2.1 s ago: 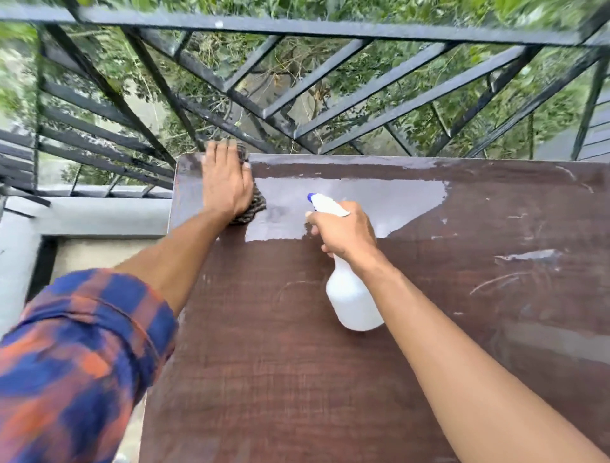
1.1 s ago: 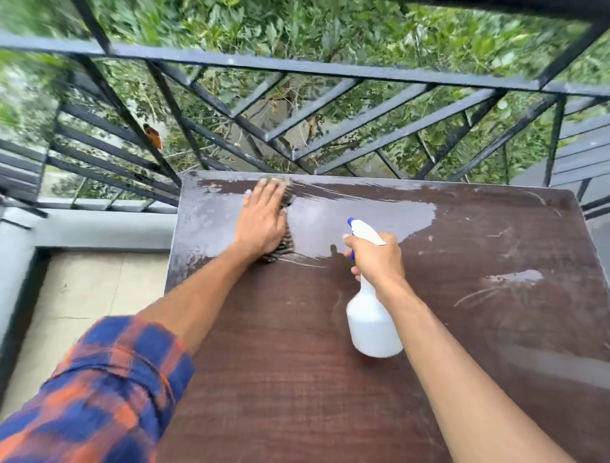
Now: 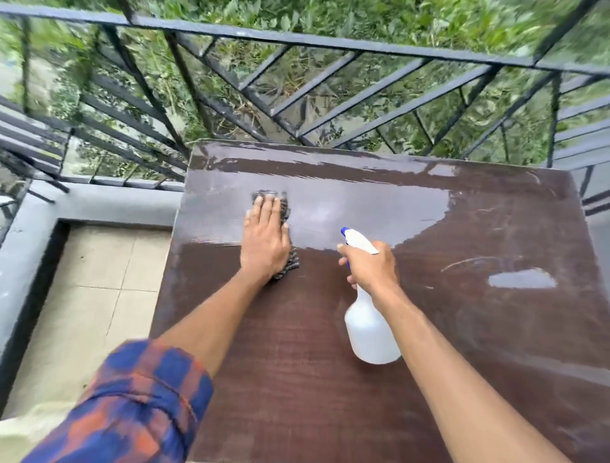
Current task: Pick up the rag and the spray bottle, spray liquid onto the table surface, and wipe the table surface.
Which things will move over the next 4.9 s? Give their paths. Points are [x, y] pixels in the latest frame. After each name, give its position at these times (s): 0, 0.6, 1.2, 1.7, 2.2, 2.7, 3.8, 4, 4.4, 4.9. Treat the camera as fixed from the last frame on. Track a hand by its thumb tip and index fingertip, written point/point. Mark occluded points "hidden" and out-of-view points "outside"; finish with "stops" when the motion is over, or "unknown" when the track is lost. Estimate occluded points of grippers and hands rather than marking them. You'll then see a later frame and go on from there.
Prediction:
dark striped rag: [280, 234] [395, 285] [399, 415] [394, 400] [362, 260] [365, 313] [233, 303] [336, 319] [351, 351] [172, 404]
white spray bottle with blue nozzle: [367, 304] [467, 358] [476, 428] [477, 438] [447, 367] [418, 369] [392, 398] [438, 429] outside [358, 454]
left hand: [284, 225]/[275, 200] [403, 284]/[403, 256] [412, 433]/[404, 392] [400, 405]/[392, 366] [370, 257]/[369, 230] [369, 324]/[371, 292] [238, 297]/[224, 270] [342, 324]/[336, 290] [355, 352]/[352, 317] [174, 402]/[162, 367]
right hand: [343, 247]/[348, 254] [450, 290]/[452, 305] [454, 353]/[458, 368] [447, 362]/[452, 378] [424, 298]/[428, 306] [400, 301]/[404, 308] [366, 326]/[368, 335] [412, 352]/[416, 362] [429, 392]/[433, 406] [314, 385]/[320, 397]

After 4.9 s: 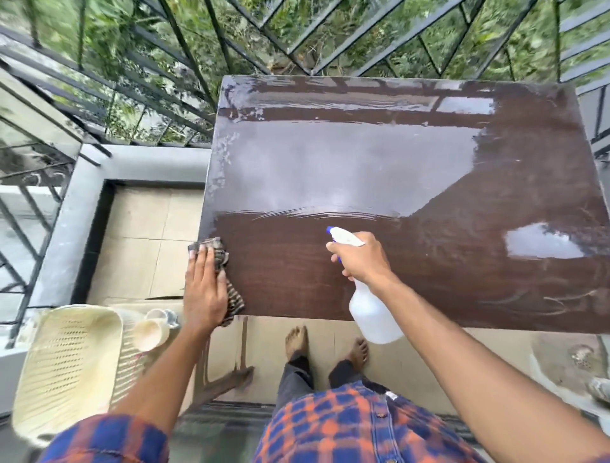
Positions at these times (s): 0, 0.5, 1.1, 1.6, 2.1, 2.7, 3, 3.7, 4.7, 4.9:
dark striped rag: [219, 277] [216, 282] [352, 291] [385, 280] [392, 206] [389, 120] [401, 110] [556, 124] [533, 150] [448, 159]
white spray bottle with blue nozzle: [366, 291] [347, 306] [436, 380] [483, 347] [481, 249] [472, 160] [491, 155] outside outside outside
left hand: [221, 273]/[210, 251] [219, 277]/[210, 255] [362, 314]/[357, 285] [395, 299]/[385, 273] [403, 207]/[390, 186] [397, 104]/[387, 85] [410, 96]/[399, 77] [571, 116]/[564, 96] [537, 155]/[532, 134] [459, 156]/[441, 140]
right hand: [330, 245]/[335, 254] [315, 256]/[318, 263] [423, 314]/[422, 322] [457, 284]/[456, 294] [454, 197]/[452, 209] [449, 118]/[449, 129] [470, 114]/[474, 118] [606, 128]/[607, 140] outside/[608, 170] [593, 155]/[586, 171]

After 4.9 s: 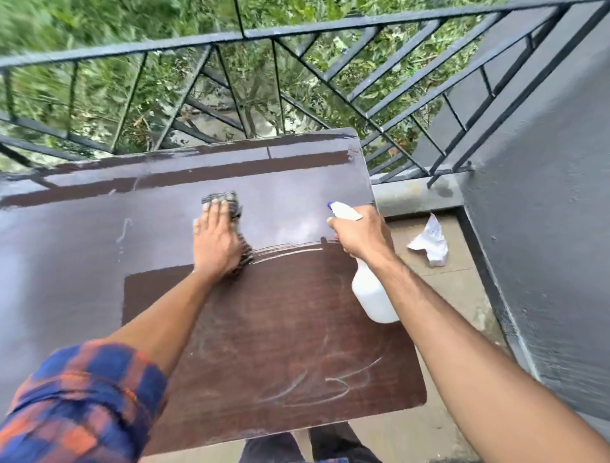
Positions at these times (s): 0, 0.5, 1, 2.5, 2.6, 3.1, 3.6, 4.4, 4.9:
dark striped rag: [229, 229] [177, 301] [316, 277] [167, 381] [162, 393] [264, 393] [381, 376] [407, 343] [383, 245]
white spray bottle with blue nozzle: [368, 269] [327, 311] [410, 349] [341, 460] outside outside outside [477, 427] [450, 312]
left hand: [232, 226]/[221, 208] [176, 298]/[162, 280] [324, 283]/[315, 258] [168, 382]/[159, 353] [161, 394]/[151, 366] [277, 419]/[268, 381] [391, 433]/[388, 374] [421, 344]/[415, 311] [388, 244]/[382, 219]
right hand: [331, 216]/[337, 230] [287, 263]/[296, 273] [374, 284]/[378, 283] [297, 392]/[311, 404] [289, 396]/[303, 408] [334, 436]/[340, 447] [414, 450]/[411, 449] [447, 360]/[445, 365] [414, 260]/[410, 258]

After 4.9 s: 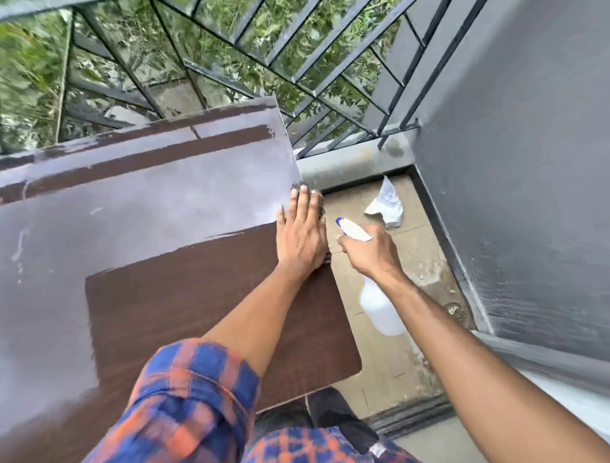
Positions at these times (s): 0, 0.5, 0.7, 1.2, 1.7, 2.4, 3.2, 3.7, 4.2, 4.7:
dark striped rag: [315, 221] [286, 136] [278, 122] [170, 149] [56, 211] [115, 331] [114, 419] [56, 396] [131, 454] [125, 394]
white spray bottle with blue nozzle: [375, 284] [345, 228] [340, 223] [316, 213] [210, 234] [208, 311] [209, 416] [146, 426] [163, 437] [193, 453]
left hand: [319, 220]/[311, 195] [289, 125]/[279, 103] [280, 103]/[268, 84] [169, 135]/[155, 116] [53, 205]/[29, 189] [119, 332]/[93, 314] outside/[104, 413] [51, 435]/[50, 400] outside/[118, 443] [110, 418]/[132, 381]
right hand: [339, 235]/[333, 235] [322, 186]/[330, 198] [320, 182]/[327, 194] [288, 168]/[285, 178] [171, 198]/[184, 206] [155, 278]/[174, 288] [132, 391]/[161, 385] [79, 383]/[111, 379] [121, 382]/[131, 388] [166, 384]/[160, 399]

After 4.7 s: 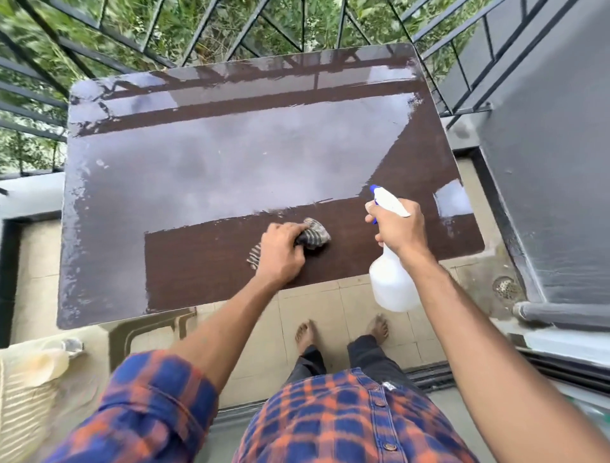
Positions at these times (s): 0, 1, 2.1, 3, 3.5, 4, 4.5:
dark striped rag: [303, 239] [199, 224] [305, 249] [374, 295] [326, 225] [455, 233] [488, 250]
white spray bottle with blue nozzle: [391, 256] [361, 259] [382, 277] [417, 291] [468, 298] [526, 290] [535, 284]
left hand: [294, 252]/[305, 233] [194, 219]/[197, 205] [290, 263]/[304, 241] [359, 306]/[369, 286] [327, 229]/[319, 218] [448, 241]/[448, 224] [475, 260]/[479, 245]
right hand: [372, 207]/[369, 214] [332, 214]/[334, 223] [359, 230]/[356, 238] [398, 244]/[392, 248] [450, 249]/[444, 250] [511, 246]/[505, 253] [518, 240]/[512, 247]

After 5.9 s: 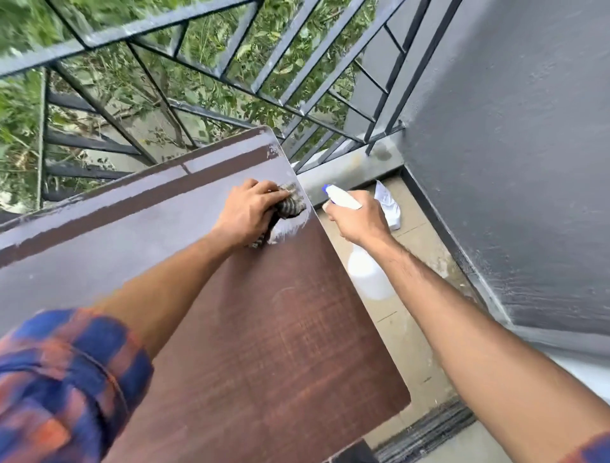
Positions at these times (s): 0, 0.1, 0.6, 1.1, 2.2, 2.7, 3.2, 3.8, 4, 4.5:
dark striped rag: [281, 208] [271, 177] [267, 145] [347, 323] [262, 457] [137, 424] outside outside outside outside
white spray bottle with blue nozzle: [361, 250] [357, 234] [369, 243] [415, 313] outside outside outside outside outside outside
left hand: [269, 206]/[284, 192] [259, 176]/[273, 164] [264, 152]/[276, 135] [370, 340]/[389, 315] outside/[260, 452] [124, 436]/[128, 400] outside outside outside outside
right hand: [327, 206]/[334, 219] [324, 191]/[331, 204] [344, 201]/[357, 214] [382, 262]/[391, 278] [371, 440]/[380, 460] outside outside outside outside outside

